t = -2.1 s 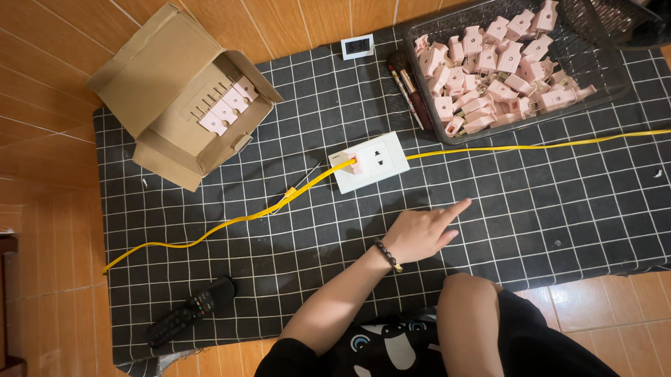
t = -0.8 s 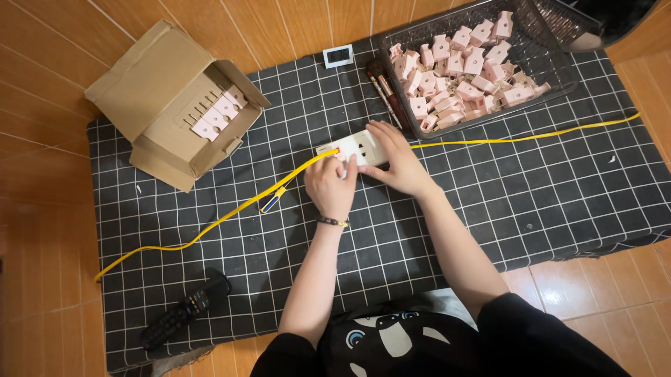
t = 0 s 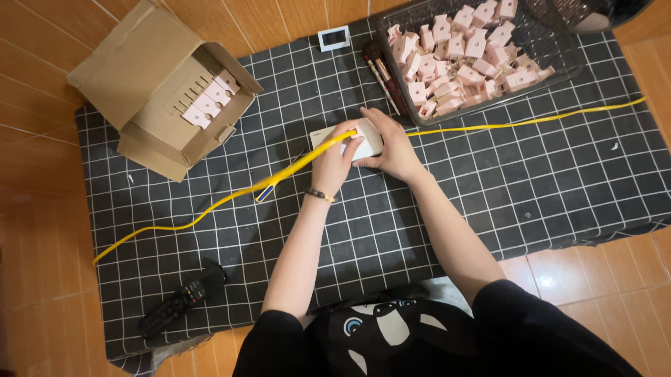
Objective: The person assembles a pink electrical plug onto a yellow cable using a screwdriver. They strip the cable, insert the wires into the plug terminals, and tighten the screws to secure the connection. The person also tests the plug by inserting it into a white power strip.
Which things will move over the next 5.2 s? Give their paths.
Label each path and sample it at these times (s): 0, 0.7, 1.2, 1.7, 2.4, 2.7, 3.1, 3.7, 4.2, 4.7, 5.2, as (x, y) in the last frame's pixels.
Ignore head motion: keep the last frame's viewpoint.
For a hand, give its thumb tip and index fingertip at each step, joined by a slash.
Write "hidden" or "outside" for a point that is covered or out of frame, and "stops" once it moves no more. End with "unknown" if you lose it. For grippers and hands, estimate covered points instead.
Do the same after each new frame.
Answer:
left hand: (364, 133)/(360, 116) (379, 171)/(377, 171) (427, 194)/(440, 168) (431, 194)/(439, 173) (438, 203)/(441, 181) (435, 202)/(429, 197) (433, 201)/(429, 195) (435, 201)/(438, 177) (434, 197)/(431, 185) (433, 198)/(437, 174) (432, 197)/(438, 184)
right hand: (347, 166)/(357, 102) (385, 155)/(363, 121) (295, 240)/(276, 220) (303, 237)/(293, 213) (296, 232)/(292, 222) (290, 237)/(279, 217) (304, 236)/(295, 224) (304, 236)/(293, 225) (301, 236)/(291, 225) (291, 238)/(277, 220) (292, 240)/(278, 228)

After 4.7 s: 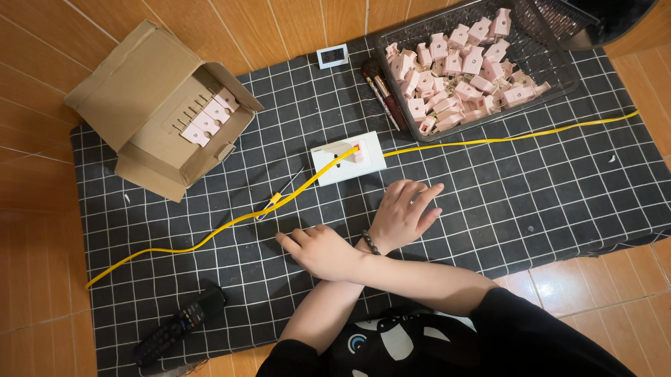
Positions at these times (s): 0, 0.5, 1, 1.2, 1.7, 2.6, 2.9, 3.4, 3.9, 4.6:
white power strip: (348, 158) (348, 158) (348, 158) (348, 158) (348, 158) (348, 158) (348, 158) (348, 158) (352, 158) (353, 130)
pink plug body: (358, 153) (358, 153) (358, 153) (358, 153) (358, 153) (358, 153) (358, 153) (358, 153) (351, 151) (357, 166)
yellow cable: (228, 224) (228, 224) (228, 224) (228, 224) (228, 224) (228, 224) (228, 224) (228, 224) (218, 229) (217, 253)
left hand: (439, 210)/(443, 186) (438, 209)/(443, 196) (437, 208)/(430, 204) (438, 208)/(440, 195) (439, 212)/(445, 197) (439, 214)/(438, 206) (439, 213)/(442, 199) (434, 208)/(424, 207) (359, 158)/(356, 140) (360, 179)/(349, 177)
right hand: (295, 253)/(281, 235) (296, 255)/(282, 243) (297, 256)/(295, 248) (295, 258)/(289, 246) (293, 260)/(283, 246) (299, 258)/(291, 246) (296, 260)/(286, 246) (301, 266)/(292, 255) (369, 183)/(375, 153) (363, 147)/(359, 131)

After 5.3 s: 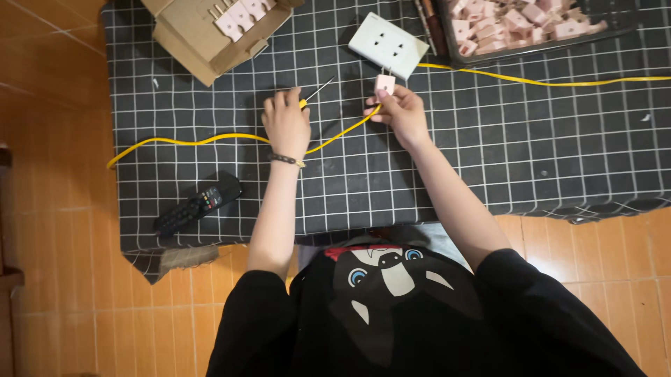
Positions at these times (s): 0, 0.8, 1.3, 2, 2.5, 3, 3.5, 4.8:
pink plug body: (385, 85) (380, 87) (377, 86) (380, 81) (381, 80) (381, 81) (379, 81) (369, 82)
yellow-handled screwdriver: (303, 103) (343, 101) (342, 95) (343, 88) (344, 84) (342, 88) (337, 89) (317, 90)
left hand: (307, 107)/(302, 86) (349, 96)/(341, 95) (350, 89)/(344, 88) (360, 69)/(348, 74) (341, 83)/(345, 80) (342, 72)/(338, 85) (334, 88)/(339, 75) (319, 93)/(319, 83)
right hand: (377, 86)/(373, 88) (370, 93)/(372, 87) (370, 93)/(376, 81) (372, 85)/(371, 78) (372, 84)/(374, 76) (371, 85)/(379, 74) (371, 84)/(380, 73) (364, 89)/(368, 75)

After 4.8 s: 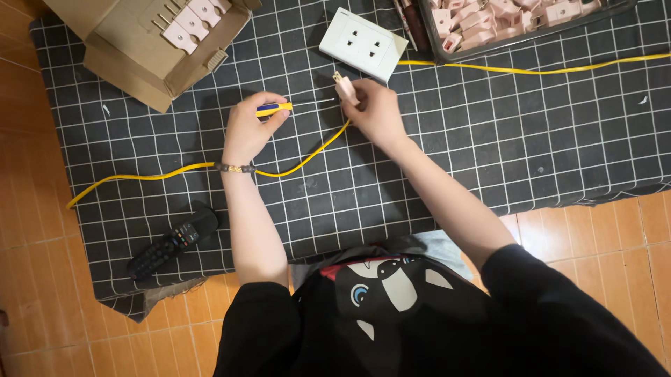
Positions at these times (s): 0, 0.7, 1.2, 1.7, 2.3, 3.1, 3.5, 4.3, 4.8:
pink plug body: (346, 90) (346, 96) (367, 81) (368, 77) (377, 75) (372, 75) (371, 76) (370, 74) (367, 78)
yellow cable: (210, 164) (217, 166) (223, 152) stops
yellow-handled screwdriver: (288, 106) (291, 108) (291, 108) (316, 116) (304, 87) (309, 98) (329, 103) (320, 97) (312, 99)
left hand: (291, 109)/(289, 98) (354, 114)/(342, 81) (308, 110)/(303, 84) (309, 99)/(303, 96) (298, 92)/(291, 87) (309, 104)/(289, 104) (331, 108)/(325, 109) (317, 99)/(317, 90) (300, 95)/(309, 94)
right hand: (341, 100)/(344, 83) (351, 93)/(335, 89) (375, 76)/(351, 76) (378, 71)/(353, 66) (389, 69)/(363, 65) (382, 68)/(358, 60) (381, 67)/(357, 62) (373, 72)/(360, 62) (367, 77)/(358, 66)

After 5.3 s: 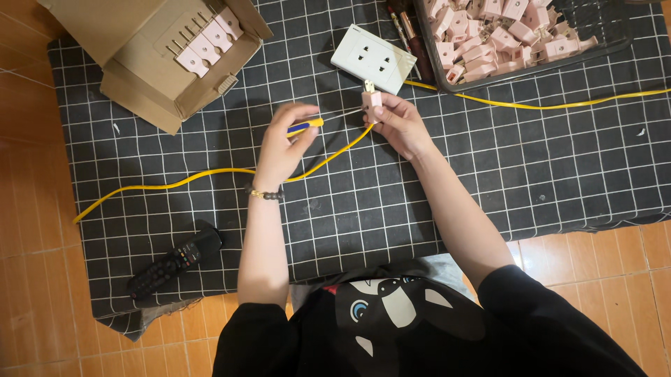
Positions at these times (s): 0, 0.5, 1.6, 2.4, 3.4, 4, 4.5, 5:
pink plug body: (372, 105) (369, 107) (365, 109) (382, 153) stops
yellow-handled screwdriver: (319, 123) (299, 124) (298, 124) (298, 124) hidden (308, 129) (312, 133) (317, 132)
brass plug pin: hidden hidden (357, 96) (356, 101) (379, 105) (374, 105) (368, 110) (367, 111)
left hand: (316, 122)/(318, 111) (299, 126)/(296, 118) (349, 147)/(344, 142) (354, 147)/(349, 142) (310, 140)/(312, 122) (310, 130)/(311, 118) (312, 135)/(318, 126) (309, 129)/(315, 126)
right hand: (371, 106)/(365, 96) (371, 104)/(358, 94) (355, 113)/(354, 97) (360, 117)/(356, 111) (379, 97)/(373, 96) (375, 102)/(368, 102) (366, 107)/(364, 107) (363, 110)/(364, 110)

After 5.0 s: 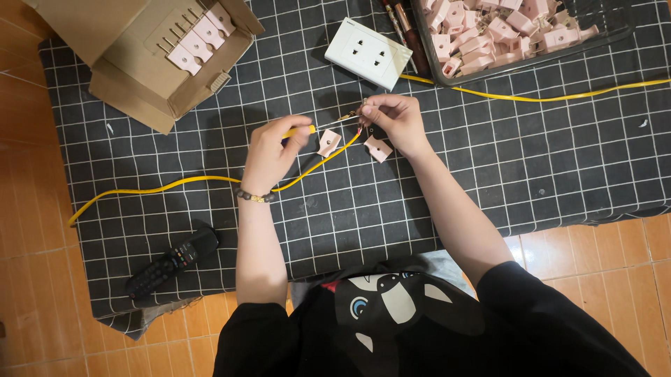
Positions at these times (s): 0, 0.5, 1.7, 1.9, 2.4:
yellow-handled screwdriver: (311, 129) (310, 125) (279, 122) stops
left hand: (304, 126)/(309, 123) (303, 125)/(309, 120) (325, 126)/(324, 123) (350, 140)/(348, 137) (347, 134)/(347, 133)
right hand: (358, 106)/(359, 106) (358, 106)/(359, 105) (359, 98)/(358, 98) (362, 97)/(360, 98) (368, 98)/(371, 100)

